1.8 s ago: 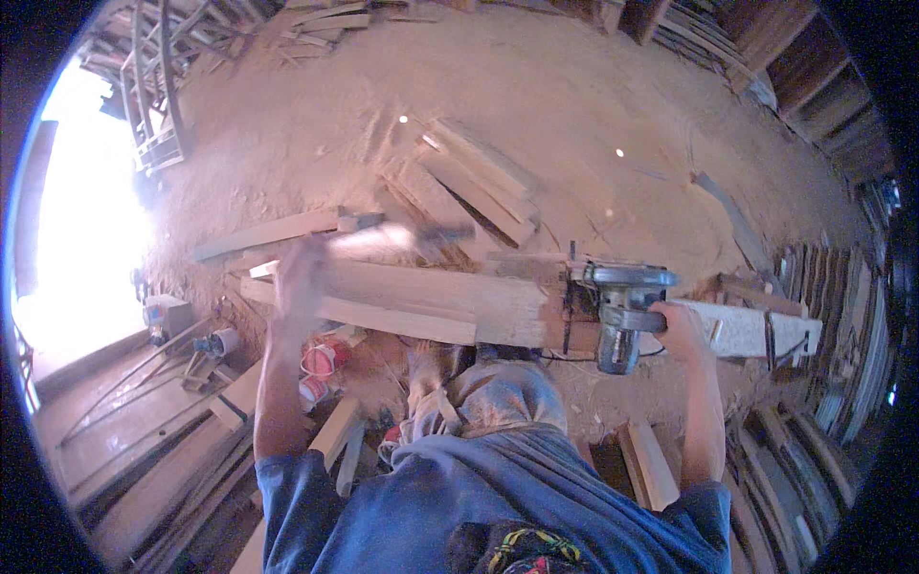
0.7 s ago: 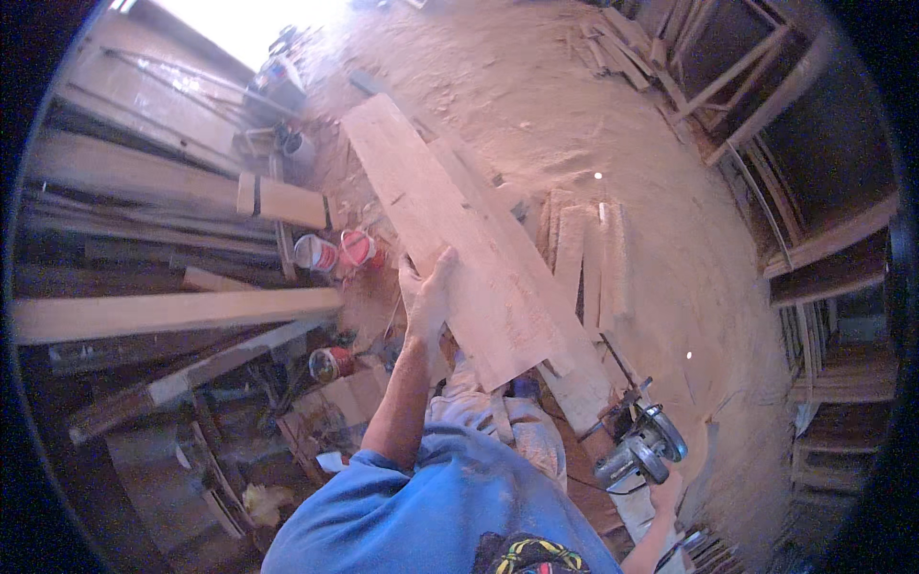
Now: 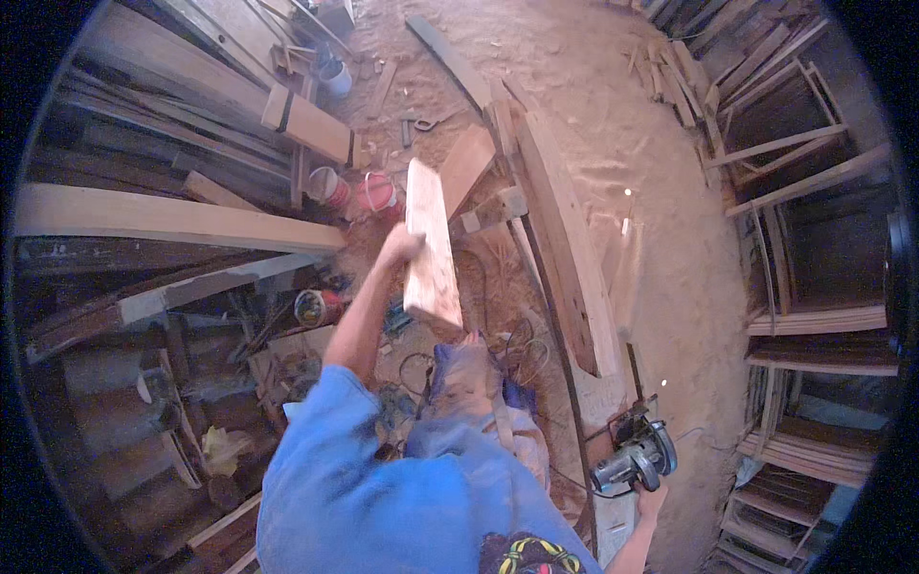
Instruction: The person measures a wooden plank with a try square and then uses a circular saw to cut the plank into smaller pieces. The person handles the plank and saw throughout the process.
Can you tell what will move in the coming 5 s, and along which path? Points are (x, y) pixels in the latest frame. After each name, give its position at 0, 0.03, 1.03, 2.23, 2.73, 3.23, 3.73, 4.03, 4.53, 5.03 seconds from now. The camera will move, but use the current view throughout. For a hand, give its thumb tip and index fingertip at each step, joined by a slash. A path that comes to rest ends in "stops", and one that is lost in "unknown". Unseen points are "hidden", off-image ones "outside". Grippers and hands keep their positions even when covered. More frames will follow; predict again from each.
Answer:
circular saw: (635, 456) (634, 453) (637, 445) (640, 449) (647, 475) (647, 526) (635, 541) stops
wide wooden plank: hidden hidden (558, 239) (558, 239) (558, 239) (558, 239) (558, 239) (558, 239) (550, 223) (596, 323)
small white stick: hidden hidden hidden (615, 508) (591, 527) (521, 540) (552, 566) hidden hidden hidden
left hand: (419, 238)/(414, 240) (416, 221)/(411, 223) (545, 362)/(535, 346) (601, 444)/(607, 409) (612, 469)/(618, 436) (615, 528)/(619, 500) (603, 546)/(609, 519) (595, 535)/(601, 516) (572, 300)/(523, 282) (601, 408)/(590, 375)
right hand: (636, 481)/(646, 472) (638, 480)/(647, 470) (625, 464)/(637, 448) (614, 510)/(613, 514) (590, 528)/(585, 530) (521, 540)/(516, 541) (553, 565)/(549, 562) (598, 555)/(603, 556) (612, 560)/(613, 562) (679, 549)/(682, 546)

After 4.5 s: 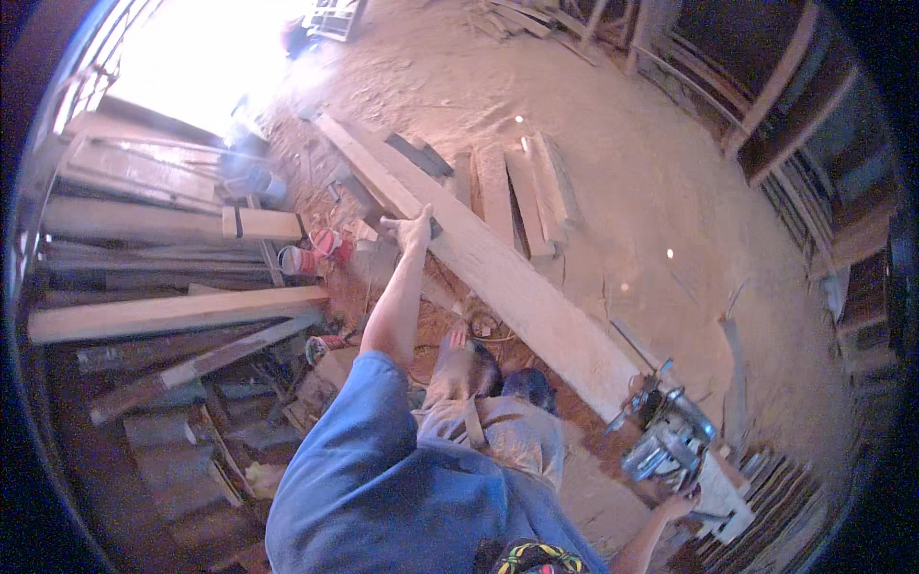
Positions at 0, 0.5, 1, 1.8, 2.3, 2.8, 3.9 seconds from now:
wide wooden plank: (376, 172) (436, 210) (409, 189) (355, 178) stops
electric hand planer: (384, 317) (384, 317) (384, 317) (384, 317) (384, 317) (383, 322) (376, 291)
left hand: (425, 211)/(382, 221) (495, 280)/(457, 253) (488, 258)/(475, 229) (449, 410)/(434, 409) (432, 413)/(410, 409) (397, 394)/(384, 400) (398, 403)/(391, 403)
right hand: (692, 482)/(698, 485) (747, 418)/(753, 414) (631, 392)/(631, 389) (542, 367)/(542, 365) (459, 353)/(465, 344) (396, 314)/(394, 311) (387, 333)/(413, 321)

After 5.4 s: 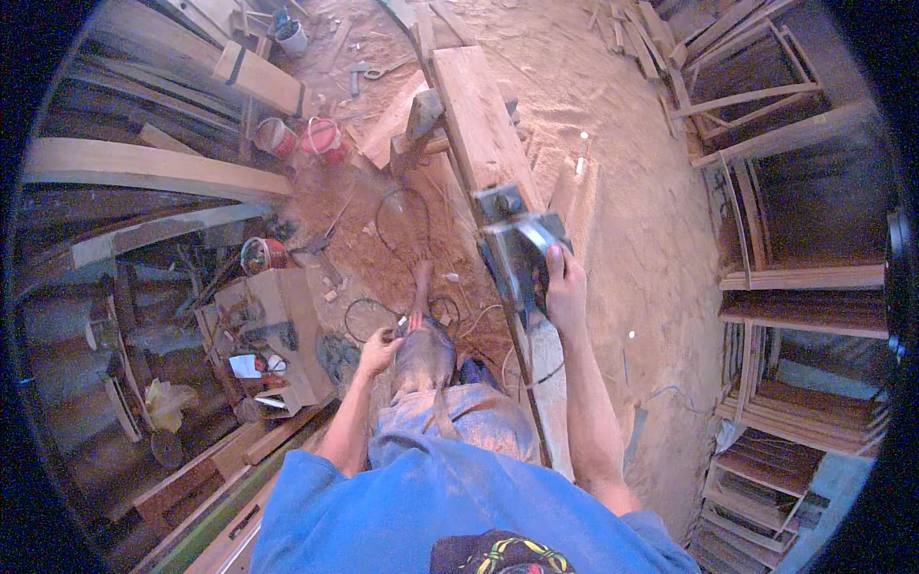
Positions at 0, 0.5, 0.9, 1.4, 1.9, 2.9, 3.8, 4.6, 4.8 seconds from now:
wide wooden plank: (485, 136) (485, 136) (485, 136) (485, 136) (485, 136) (485, 136) (495, 166) stops
electric hand planer: (520, 255) (496, 169) (449, 63) (475, 137) (529, 314) (561, 346) (517, 140) (482, 61) (500, 131)
white power cord: hidden (532, 341) (490, 269) (450, 309) (467, 390) (494, 375) (511, 279) (504, 244) (469, 300)
left hand: (402, 340)/(390, 331) (522, 381)/(517, 357) (462, 339)/(460, 322) (388, 325)/(396, 314) (413, 358)/(423, 353) (472, 317)/(456, 318) (501, 264)/(482, 244) (484, 271)/(476, 261) (418, 288)/(418, 285)
right hand: (552, 246)/(541, 247) (537, 184)/(543, 175) (482, 50)/(489, 52) (516, 141)/(520, 134) (559, 359)/(569, 340) (586, 390)/(589, 374) (549, 147)/(551, 145) (505, 44)/(509, 53) (536, 128)/(539, 129)

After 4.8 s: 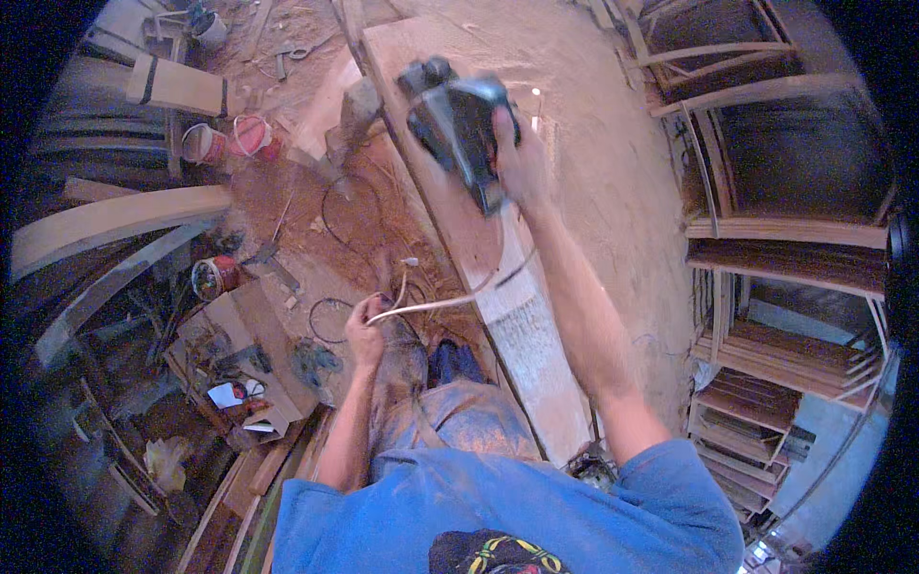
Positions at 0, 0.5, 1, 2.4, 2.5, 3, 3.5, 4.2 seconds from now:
electric hand planer: (459, 129) (543, 342) (528, 285) (489, 204) (513, 274) (521, 309) (445, 97) (459, 141)
white power cord: (438, 304) (466, 397) (449, 378) (412, 333) (425, 362) (441, 382) (426, 282) (418, 299)
left hand: (381, 302)/(380, 295) (422, 354)/(410, 345) (395, 343)/(387, 335) (347, 330)/(348, 315) (361, 343)/(365, 327) (373, 360)/(378, 344) (350, 328)/(350, 310) (333, 320)/(335, 302)
right hand: (502, 116)/(503, 112) (576, 377)/(570, 365) (568, 310)/(565, 293) (534, 207)/(531, 194) (552, 298)/(548, 287) (560, 334)/(557, 323) (480, 74)/(486, 77) (500, 121)/(498, 127)

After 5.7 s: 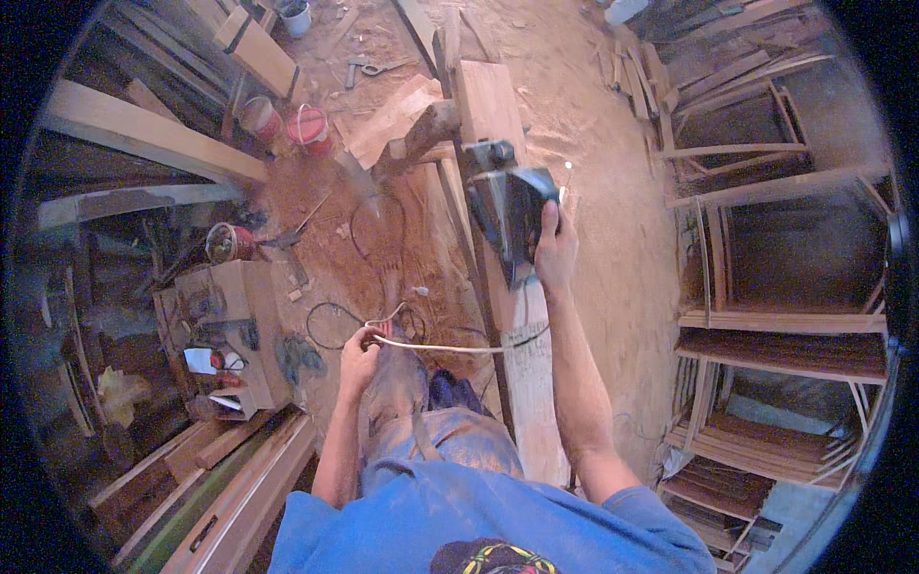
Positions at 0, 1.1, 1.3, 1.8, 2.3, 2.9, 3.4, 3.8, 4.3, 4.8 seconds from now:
wide wooden plank: (498, 158) (498, 158) (498, 158) (498, 158) (498, 158) (498, 158) (498, 158) (498, 158) (506, 165) (507, 200)
electric hand planer: (510, 208) (470, 110) (488, 152) (517, 260) (517, 310) (541, 253) (549, 348) (548, 321) (536, 201) (521, 106)
white power cord: (445, 349) (426, 283) (433, 314) (426, 368) (431, 384) (442, 362) (474, 378) (485, 364) (488, 319) (500, 273)
left hand: (372, 347)/(379, 334) (358, 306)/(363, 293) (372, 319)/(375, 312) (365, 346)/(372, 335) (377, 350)/(387, 341) (373, 342)/(383, 331) (452, 318)/(436, 319) (463, 284)/(463, 292) (483, 258)/(474, 252) (495, 270)/(479, 257)
right hand: (549, 204)/(542, 208) (501, 89)/(506, 100) (518, 139)/(521, 144) (550, 267)/(543, 265) (550, 330)/(547, 322) (573, 267)/(568, 260) (577, 384)/(567, 378) (574, 350)/(565, 347) (570, 218)/(564, 221) (553, 102)/(554, 113)

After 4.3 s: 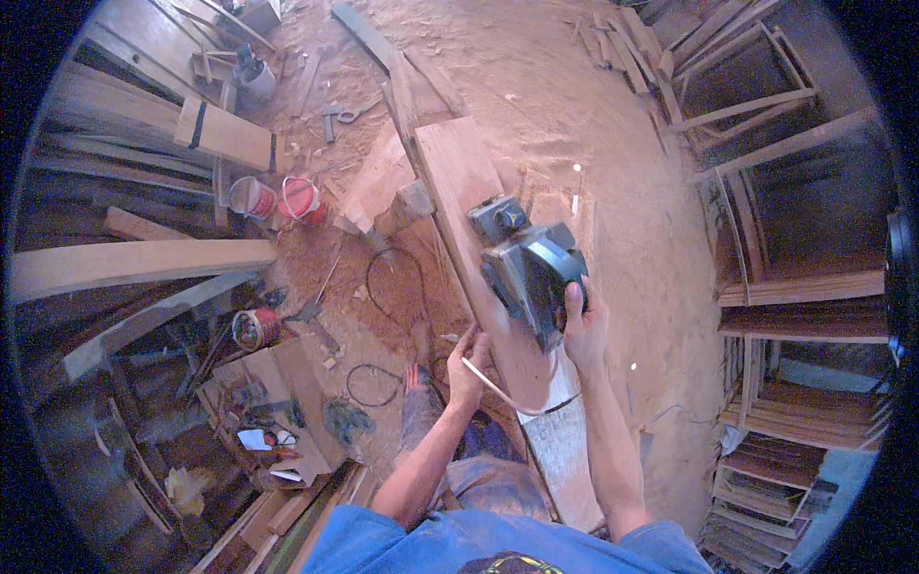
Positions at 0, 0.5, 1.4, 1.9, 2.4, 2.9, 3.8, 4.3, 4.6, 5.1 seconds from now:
wide wooden plank: (481, 244) (500, 263) stops
electric hand planer: (527, 270) (486, 158) (477, 177) (433, 142) (523, 334) (551, 435) (463, 194) (452, 157) (539, 348) (558, 407)
white power cord: (503, 396) (508, 345) (460, 363) (457, 342) (469, 446) (487, 482) (465, 370) (445, 343) (455, 434) (478, 464)
left hand: (485, 337)/(477, 326) (501, 345)/(484, 329) (395, 342)/(393, 345) (387, 341)/(393, 349) (417, 418)/(408, 413) (444, 447)/(430, 435) (404, 407)/(395, 397) (389, 380)/(379, 371) (391, 407)/(393, 396) (421, 434)/(426, 421)
right hand: (567, 285)/(564, 282) (520, 146)/(528, 152) (518, 175)/(517, 187) (465, 113)/(464, 134) (564, 352)/(558, 347) (590, 470)/(578, 457) (490, 159)/(497, 164) (479, 126)/(484, 135) (575, 376)/(573, 368) (591, 446)/(583, 432)

